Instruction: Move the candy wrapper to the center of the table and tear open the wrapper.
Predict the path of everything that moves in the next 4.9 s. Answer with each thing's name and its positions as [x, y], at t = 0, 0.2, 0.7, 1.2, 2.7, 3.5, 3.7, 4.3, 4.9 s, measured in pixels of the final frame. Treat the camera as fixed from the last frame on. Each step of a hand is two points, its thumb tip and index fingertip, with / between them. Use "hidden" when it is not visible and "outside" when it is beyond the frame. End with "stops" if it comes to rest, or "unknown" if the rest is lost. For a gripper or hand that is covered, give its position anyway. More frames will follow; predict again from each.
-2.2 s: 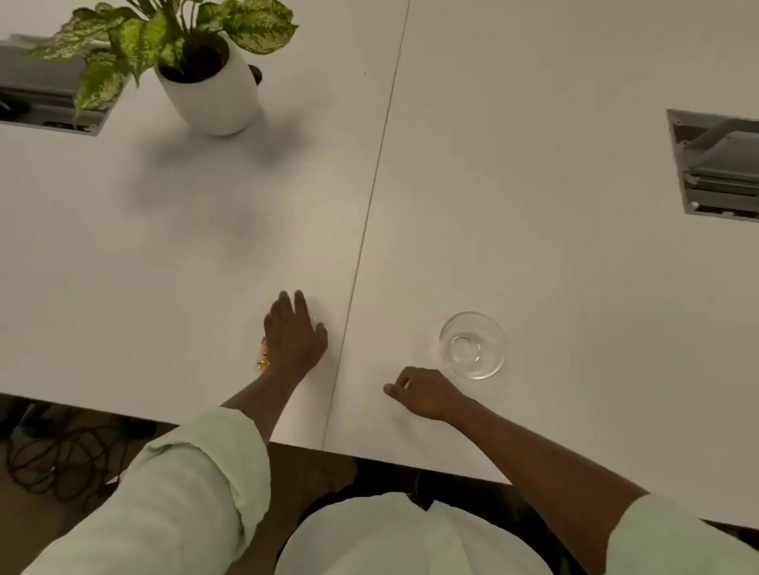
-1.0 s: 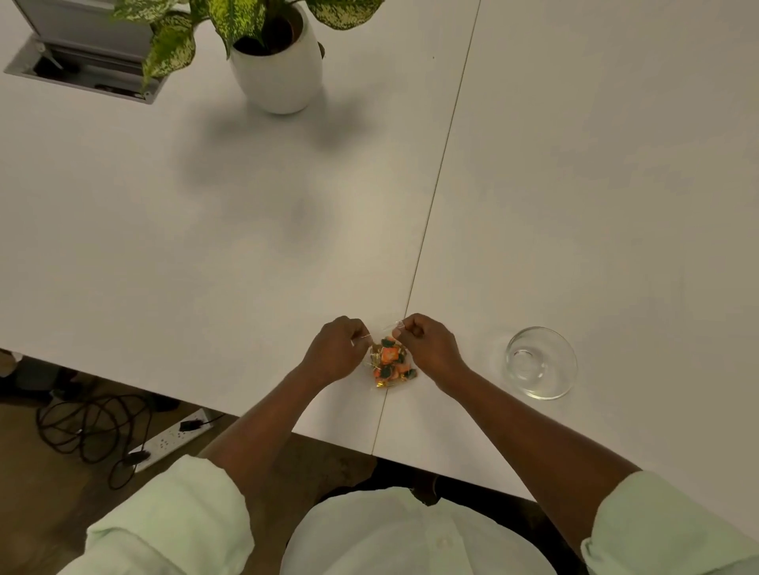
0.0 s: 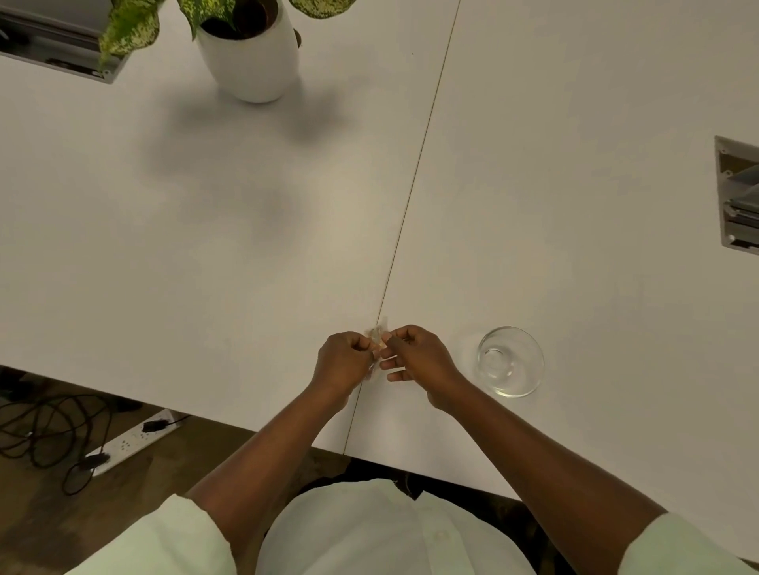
clear plastic candy bag: [376, 350] [376, 349] [386, 355] [388, 356] [384, 363] stops
bunch of orange candies: [377, 350] [379, 349] hidden hidden hidden hidden hidden hidden [381, 366]
left hand: [373, 349]/[377, 353] [380, 355]/[377, 357] [398, 364]/[383, 364] [385, 361]/[385, 360] [380, 363]/[376, 369] [372, 365]/[371, 369] [378, 368]/[375, 373] [377, 371]/[373, 382] [382, 363]/[371, 366]
right hand: [386, 332]/[385, 342] [384, 332]/[386, 343] [396, 346]/[394, 349] [400, 345]/[396, 351] [393, 362]/[393, 364] [392, 363]/[392, 367] [394, 362]/[394, 365] [387, 371]/[389, 391] [389, 368]/[395, 391]

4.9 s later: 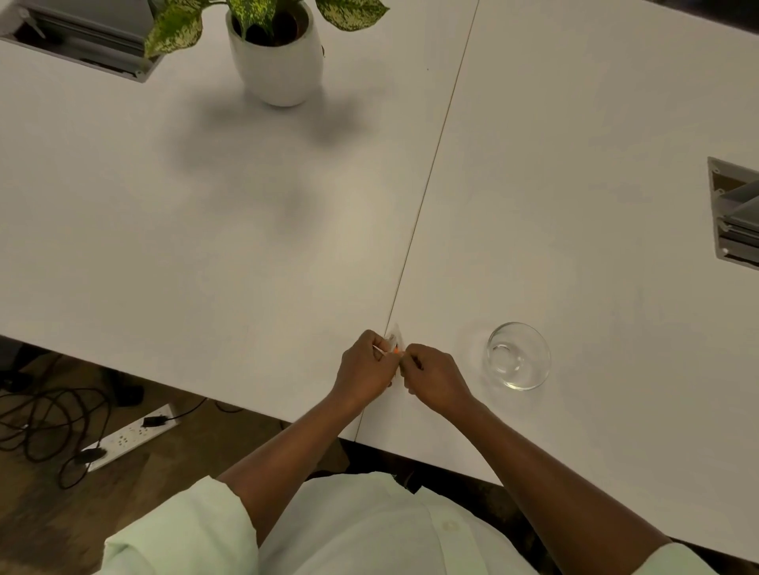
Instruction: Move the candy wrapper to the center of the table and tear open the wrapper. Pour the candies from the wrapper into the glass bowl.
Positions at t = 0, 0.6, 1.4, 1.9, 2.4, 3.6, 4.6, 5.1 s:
clear plastic candy bag: [395, 347] [404, 363] [428, 357] [474, 368] [496, 373] [504, 368] stops
bunch of orange candies: [397, 352] [403, 362] [421, 354] [462, 379] [485, 374] [496, 362] [499, 361] [507, 361]
left hand: [398, 349]/[386, 353] [379, 348]/[373, 356] [411, 348]/[406, 357] [443, 337]/[442, 354] [464, 371]/[476, 376] [461, 356]/[468, 355] [466, 359]/[475, 360] [467, 365]/[476, 362]
right hand: [404, 355]/[409, 377] [427, 347]/[434, 358] [414, 385]/[420, 362] [484, 367]/[476, 387] [536, 358]/[520, 376] [542, 365]/[529, 375] stops

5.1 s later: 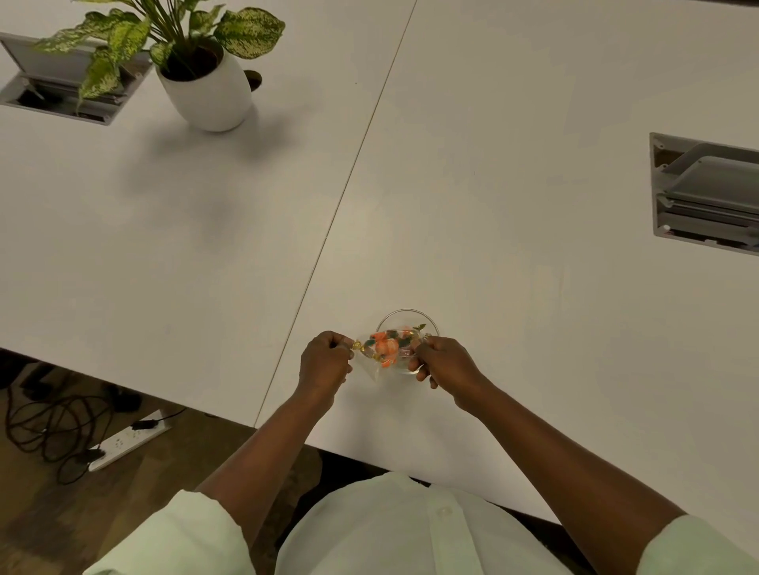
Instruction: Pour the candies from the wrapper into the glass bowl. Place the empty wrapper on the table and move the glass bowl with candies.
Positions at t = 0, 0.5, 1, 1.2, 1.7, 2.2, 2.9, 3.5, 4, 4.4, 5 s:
clear plastic candy bag: [383, 352] [384, 353] [380, 352] [380, 351] [378, 352] [378, 353] [374, 347] [371, 330] [340, 329] [305, 349] [262, 334]
bunch of orange candies: [388, 346] [391, 348] [394, 346] [395, 345] [397, 344] [404, 340] [409, 335] stops
left hand: [340, 350]/[352, 347] [341, 353]/[351, 348] [339, 350]/[349, 348] [337, 348]/[347, 346] [336, 350]/[346, 348] [337, 353]/[347, 350] [337, 340]/[346, 339] [354, 359]/[347, 370] [311, 346]/[310, 359] [264, 353]/[265, 356] [219, 341]/[219, 347]
right hand: [419, 346]/[409, 356] [418, 345]/[407, 356] [417, 345]/[406, 355] [417, 347]/[405, 356] [417, 348]/[403, 354] [416, 350]/[405, 359] [415, 353]/[407, 362] [405, 348]/[405, 352] [367, 340]/[365, 326] [319, 331]/[321, 335] [276, 307]/[276, 310]

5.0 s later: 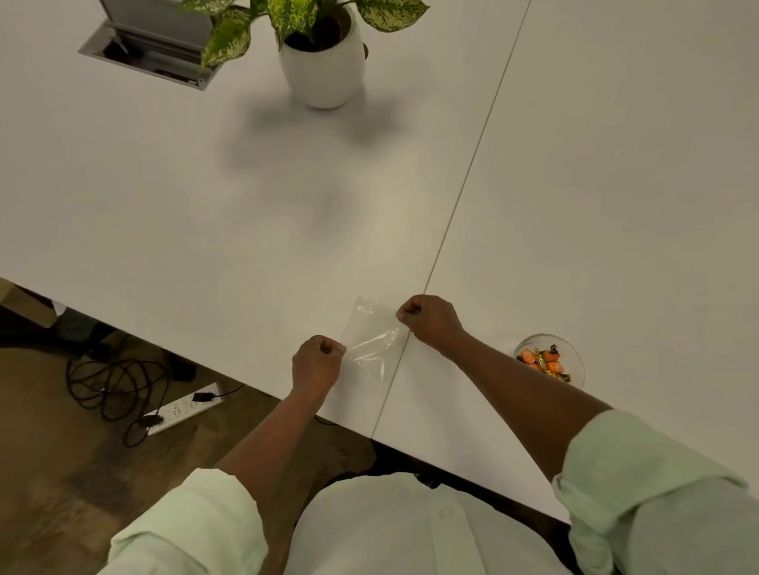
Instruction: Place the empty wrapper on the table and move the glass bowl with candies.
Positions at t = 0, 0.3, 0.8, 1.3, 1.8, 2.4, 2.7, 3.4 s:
clear plastic candy bag: [372, 338] [364, 338] [363, 331] [355, 328] [355, 328] [355, 328] hidden hidden
small glass bowl: [550, 364] [550, 364] [550, 364] [550, 364] [546, 368] [582, 274] [606, 201] [600, 149]
bunch of orange candies: [544, 363] [544, 363] [544, 363] [544, 363] [544, 369] [577, 276] [601, 205] [596, 155]
left hand: [340, 346]/[340, 351] [329, 345]/[327, 350] [371, 338]/[357, 329] [489, 341]/[473, 334] [520, 368]/[511, 357] [552, 270]/[544, 259] [578, 194]/[569, 186] [575, 142]/[567, 140]
right hand: [402, 316]/[401, 319] [393, 310]/[391, 308] [446, 295]/[447, 294] [567, 339]/[576, 333] [570, 377]/[560, 374] [605, 284]/[595, 283] [629, 212]/[618, 215] [623, 159]/[611, 164]

